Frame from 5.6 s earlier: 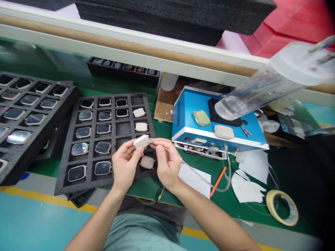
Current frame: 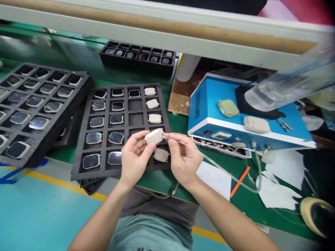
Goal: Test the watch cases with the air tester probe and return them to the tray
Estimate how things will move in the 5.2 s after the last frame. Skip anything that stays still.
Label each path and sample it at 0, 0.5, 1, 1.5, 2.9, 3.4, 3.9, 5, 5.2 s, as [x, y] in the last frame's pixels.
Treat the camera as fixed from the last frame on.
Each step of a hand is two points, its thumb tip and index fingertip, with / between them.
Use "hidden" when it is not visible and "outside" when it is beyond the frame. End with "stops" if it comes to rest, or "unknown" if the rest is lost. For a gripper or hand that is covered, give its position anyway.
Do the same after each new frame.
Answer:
beige watch case: [154, 137] [154, 137] [154, 137] [154, 136] [153, 134] [151, 140] [149, 147] [141, 162] [142, 158]

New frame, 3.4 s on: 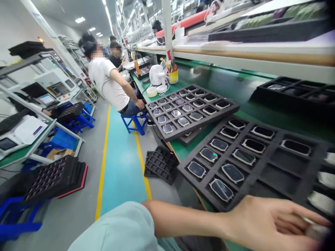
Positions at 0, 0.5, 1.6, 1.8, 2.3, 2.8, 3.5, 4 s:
beige watch case: outside outside [278, 220] [281, 219] [270, 211] [270, 211] hidden hidden
beige watch case: [296, 147] [296, 147] [296, 147] [296, 147] [312, 128] outside [331, 211] [333, 215]

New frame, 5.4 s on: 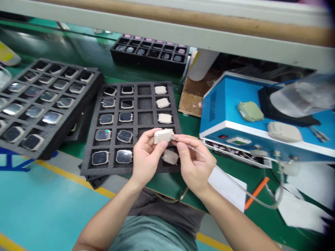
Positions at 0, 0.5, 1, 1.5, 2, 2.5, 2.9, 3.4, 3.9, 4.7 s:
air tester probe with clear tube: [229, 177] [227, 179] [233, 176] stops
beige watch case: [163, 136] [160, 139] [165, 131] [167, 131] [167, 130] [166, 131] [165, 131] stops
left hand: [170, 140]/[162, 130] [168, 143]/[161, 133] [169, 137]/[159, 126] [172, 134]/[159, 124] [172, 134]/[159, 124] [173, 135]/[160, 124] [172, 136]/[160, 126] [169, 139]/[161, 128] [171, 137]/[160, 126] [172, 136]/[159, 125]
right hand: [180, 144]/[178, 142] [178, 146]/[175, 144] [181, 138]/[175, 136] stops

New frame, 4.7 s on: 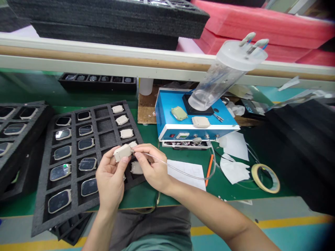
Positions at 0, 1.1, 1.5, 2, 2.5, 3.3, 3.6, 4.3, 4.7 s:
air tester probe with clear tube: [180, 171] [186, 173] [189, 177] [186, 170] [185, 175] [179, 171] stops
beige watch case: [122, 152] [103, 153] [118, 158] [112, 158] stops
beige watch case: [86, 144] [86, 144] [86, 144] [88, 148] [122, 155] stops
left hand: [129, 155]/[119, 147] [109, 155]/[100, 149] [114, 165]/[113, 157] [90, 152]/[95, 143] [127, 159]/[117, 148] [131, 161]/[122, 152] stops
right hand: [137, 153]/[132, 153] [141, 153]/[139, 152] [140, 155]/[139, 153] stops

